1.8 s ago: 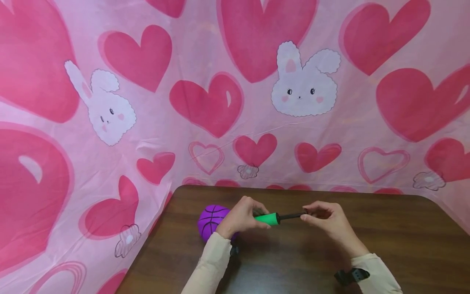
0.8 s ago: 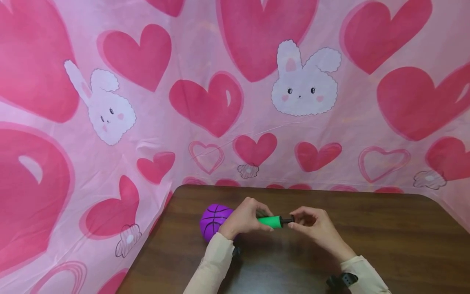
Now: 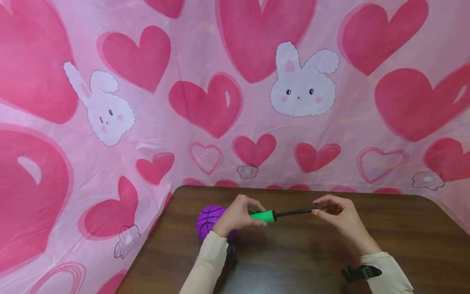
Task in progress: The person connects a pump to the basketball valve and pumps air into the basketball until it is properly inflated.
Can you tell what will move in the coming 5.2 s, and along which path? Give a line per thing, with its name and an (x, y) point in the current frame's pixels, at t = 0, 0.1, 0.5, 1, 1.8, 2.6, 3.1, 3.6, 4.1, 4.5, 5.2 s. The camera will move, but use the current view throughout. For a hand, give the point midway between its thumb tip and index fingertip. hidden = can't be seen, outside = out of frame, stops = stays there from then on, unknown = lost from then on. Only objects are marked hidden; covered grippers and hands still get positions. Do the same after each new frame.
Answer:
right hand: (314, 209) (314, 210) (307, 213) (292, 222) (291, 223) (314, 211) (301, 216) (288, 225) (288, 225) (298, 220) (314, 211)

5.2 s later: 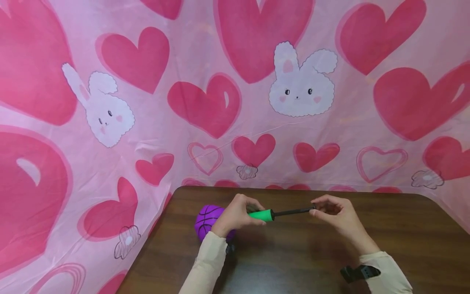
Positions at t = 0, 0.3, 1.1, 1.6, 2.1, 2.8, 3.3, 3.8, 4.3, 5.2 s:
green and black hand pump: (265, 216) (267, 217) (272, 223) (267, 217) (268, 218) (268, 218) (267, 219) (266, 216) (262, 217) (261, 216)
left hand: (266, 221) (268, 222) (275, 228) (269, 223) (270, 224) (270, 224) (272, 224) (268, 222) stops
right hand: (313, 210) (304, 213) (288, 224) (308, 214) (302, 216) (305, 217) (289, 220) (306, 211) (279, 218) (289, 218)

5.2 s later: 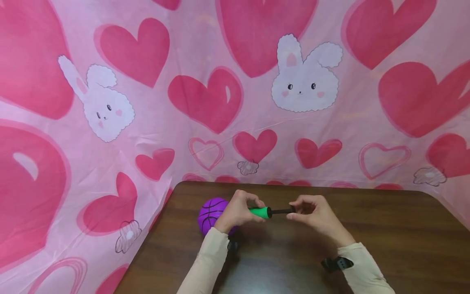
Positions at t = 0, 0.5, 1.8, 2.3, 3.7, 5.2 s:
right hand: (291, 214) (294, 213) (310, 214) (283, 218) (290, 217) (309, 207)

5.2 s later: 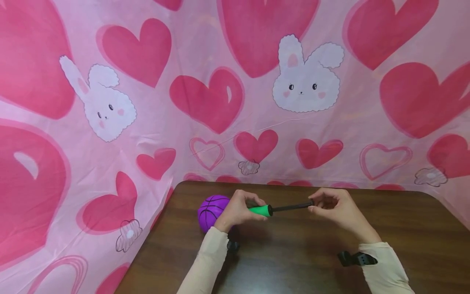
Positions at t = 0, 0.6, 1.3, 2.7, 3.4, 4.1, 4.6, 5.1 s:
right hand: (310, 207) (281, 215) (287, 212) (278, 217) (308, 209) (284, 214) (279, 217) (303, 212)

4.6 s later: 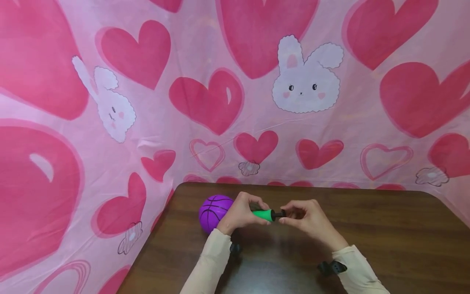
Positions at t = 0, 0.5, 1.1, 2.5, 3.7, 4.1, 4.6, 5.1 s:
right hand: (280, 218) (304, 213) (299, 216) (312, 211) (302, 212) (315, 210) (285, 216) (296, 214)

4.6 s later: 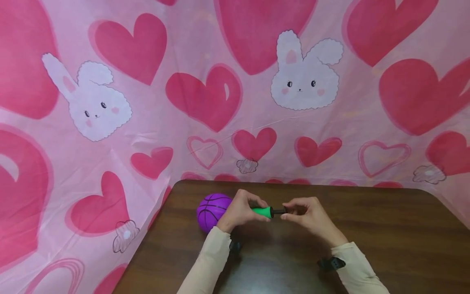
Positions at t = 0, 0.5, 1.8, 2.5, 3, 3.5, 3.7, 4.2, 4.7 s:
purple mini basketball: (214, 212) (214, 213) (215, 214) (219, 214) (239, 215) (248, 216) (247, 217) (244, 216) (243, 216)
green and black hand pump: (264, 212) (263, 211) (266, 212) (270, 211) (279, 207) (288, 206) (286, 206) (280, 214) (279, 214)
left hand: (270, 217) (268, 216) (272, 218) (274, 216) (265, 214) (263, 213) (260, 210) (253, 208) (253, 208)
right hand: (283, 214) (294, 212) (280, 214) (287, 212) (304, 207) (315, 205) (314, 207) (306, 211) (296, 205)

